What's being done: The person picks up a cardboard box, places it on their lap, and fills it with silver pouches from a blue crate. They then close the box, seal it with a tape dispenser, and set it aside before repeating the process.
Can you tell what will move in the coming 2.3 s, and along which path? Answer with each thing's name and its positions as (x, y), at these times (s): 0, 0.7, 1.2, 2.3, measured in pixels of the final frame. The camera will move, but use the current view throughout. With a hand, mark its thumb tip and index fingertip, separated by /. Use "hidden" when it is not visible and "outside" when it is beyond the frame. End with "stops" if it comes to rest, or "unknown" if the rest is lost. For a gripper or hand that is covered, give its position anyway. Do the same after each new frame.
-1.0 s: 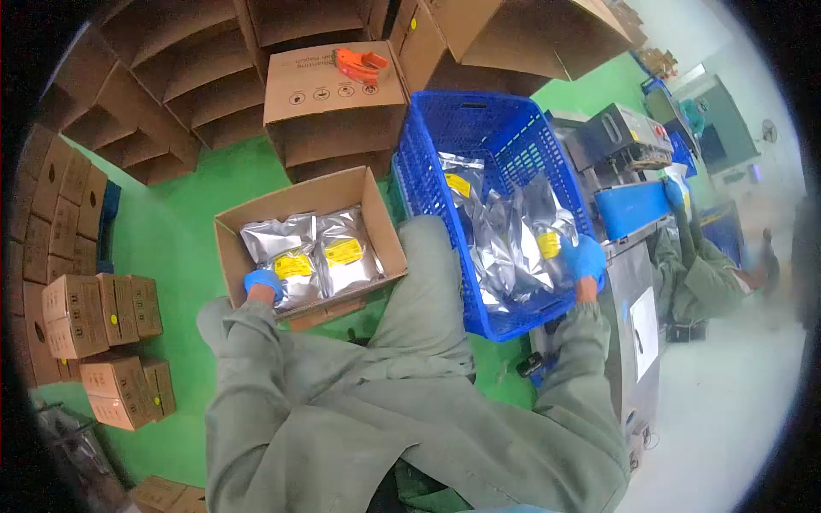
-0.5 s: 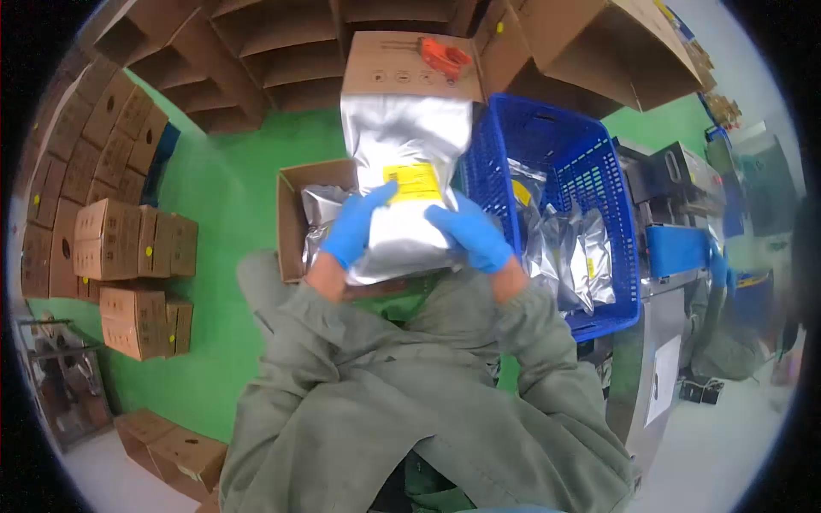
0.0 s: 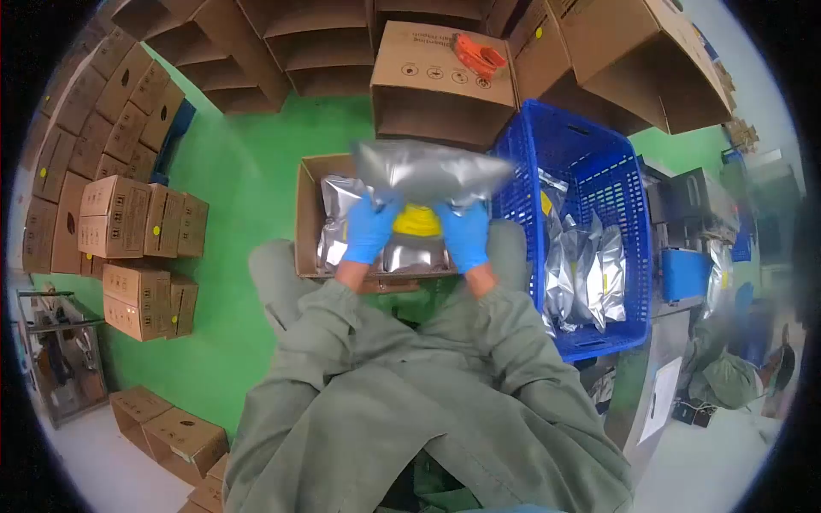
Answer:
silver pouch with yellow label: (423, 199) (424, 229) (413, 220) hidden
silver pouch with yellow label: (589, 273) (583, 270) (469, 189) (375, 211)
left hand: (398, 200)/(385, 201) (422, 247)/(424, 218) (457, 233)/(467, 219) (304, 227)/(292, 227)
right hand: (438, 204)/(445, 194) (553, 275)/(568, 275) (567, 224)/(585, 184) (366, 242)/(354, 206)

